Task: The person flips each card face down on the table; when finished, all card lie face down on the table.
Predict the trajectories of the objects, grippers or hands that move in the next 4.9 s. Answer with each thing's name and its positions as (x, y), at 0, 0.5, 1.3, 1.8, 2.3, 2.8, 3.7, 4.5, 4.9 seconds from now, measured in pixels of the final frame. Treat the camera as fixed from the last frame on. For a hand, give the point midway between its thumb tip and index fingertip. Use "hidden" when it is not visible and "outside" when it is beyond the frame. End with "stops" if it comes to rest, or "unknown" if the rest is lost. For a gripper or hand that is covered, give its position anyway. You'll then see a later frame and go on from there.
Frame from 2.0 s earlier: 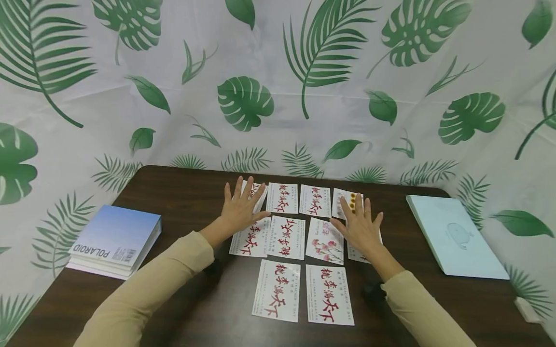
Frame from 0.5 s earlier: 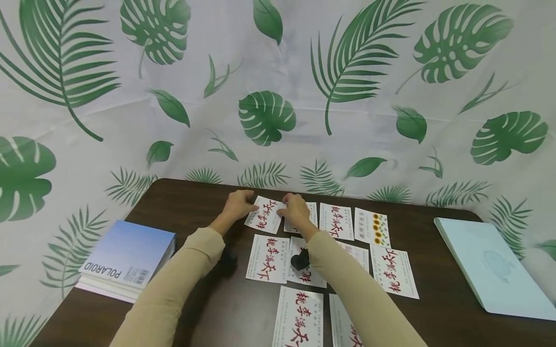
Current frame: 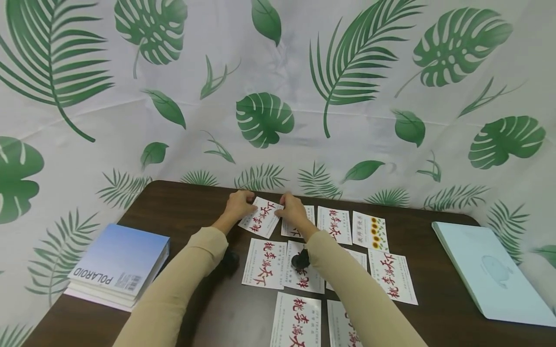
white card with red calligraphy: (261, 218) (259, 218) (260, 205) (261, 194) (255, 212) (252, 216) stops
left hand: (257, 200) (255, 199) (252, 191) (255, 192) (245, 209) (243, 214) (246, 210) (286, 197) (285, 196)
right hand: (281, 208) (279, 205) (253, 214) (273, 201) (273, 216) (270, 222) (313, 208) (315, 202) (293, 214)

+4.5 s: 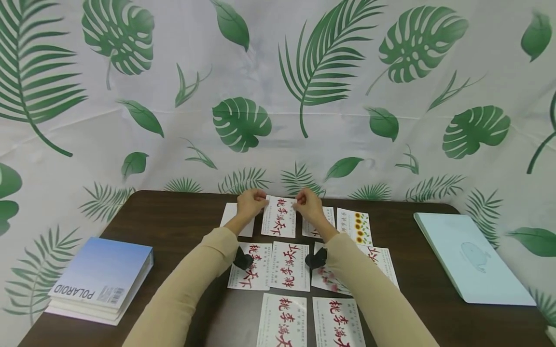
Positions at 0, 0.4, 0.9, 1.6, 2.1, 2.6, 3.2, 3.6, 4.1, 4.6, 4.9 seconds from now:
white card with red calligraphy: (279, 217) (277, 214) (278, 208) (284, 201) (277, 218) stops
left hand: (270, 199) (268, 198) (272, 193) (272, 207) (265, 222) (264, 226) (264, 225) (267, 220) (299, 205) (305, 202) (304, 201)
right hand: (299, 202) (276, 215) (274, 215) (301, 206) (295, 221) (294, 224) (335, 210) (335, 211) (338, 206) (334, 205) (316, 215)

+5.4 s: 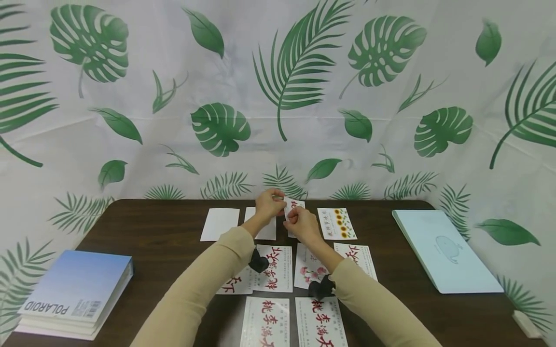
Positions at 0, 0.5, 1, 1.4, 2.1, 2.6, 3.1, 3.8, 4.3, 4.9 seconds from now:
white card with red calligraphy: (295, 213) (300, 200) (299, 218) (298, 223) stops
sunflower card: (337, 224) (337, 224) (337, 224) (337, 224) (337, 224) (336, 224) (339, 220) (337, 220) (332, 216) (343, 201)
left hand: (287, 200) (290, 204) (287, 220) (287, 227) (288, 227) (301, 213) (322, 206) (324, 206) (324, 203) (328, 205)
right hand: (291, 220) (317, 202) (316, 221) (315, 226) (349, 212) (350, 212) (353, 206) (351, 208) (327, 222) (357, 204)

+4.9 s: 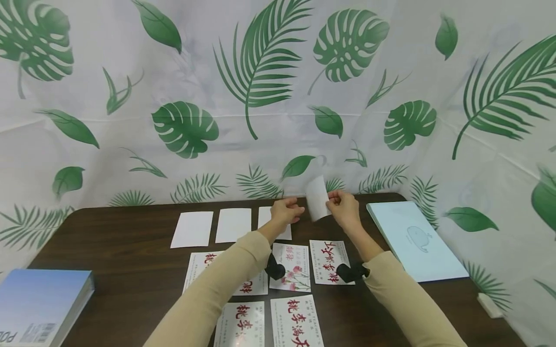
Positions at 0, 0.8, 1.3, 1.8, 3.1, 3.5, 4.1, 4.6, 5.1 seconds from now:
sunflower card: (317, 199) (318, 213) (315, 218) stops
white card with red calligraphy: (202, 270) (202, 270) (202, 270) (202, 270) (186, 276) (186, 275) (178, 270) (185, 263) (183, 264)
left hand: (303, 203) (306, 219) (305, 224) (294, 214) (192, 257) (189, 254) (181, 244) (190, 244) (177, 259)
right hand: (330, 200) (334, 218) (333, 222) (324, 205) (226, 252) (222, 249) (179, 270) (193, 261) (209, 264)

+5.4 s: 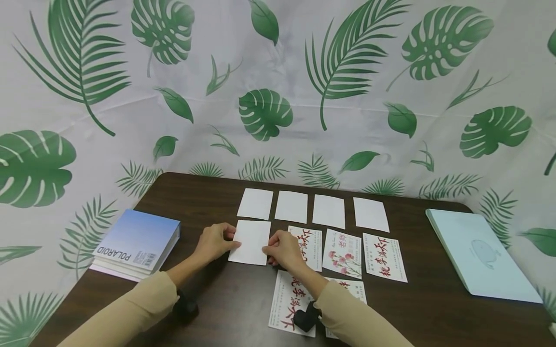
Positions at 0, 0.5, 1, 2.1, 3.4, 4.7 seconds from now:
white card with red calligraphy: (304, 248) (304, 248) (303, 249) (300, 244) (301, 239) (292, 245)
left hand: (240, 237) (239, 238) (239, 238) (291, 226) (296, 225) (281, 244)
right hand: (269, 247) (271, 244) (320, 234) (321, 230) (301, 239) (312, 250)

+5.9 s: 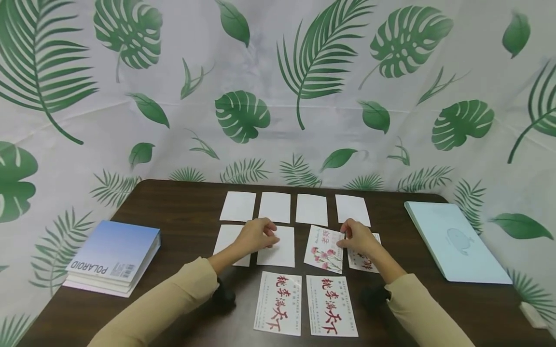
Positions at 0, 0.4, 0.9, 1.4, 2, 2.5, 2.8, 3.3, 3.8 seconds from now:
pink carnation card: (324, 249) (324, 247) (323, 246) (319, 241) (323, 227) (322, 232) (320, 241) (321, 248) (321, 248)
left hand: (280, 236) (307, 228) (310, 227) (311, 226) (317, 234) (308, 235) (307, 243) (306, 256) (307, 254)
right hand: (343, 238) (342, 233) (336, 231) (312, 246) (334, 233) (341, 237) (338, 244) (338, 249) (370, 236)

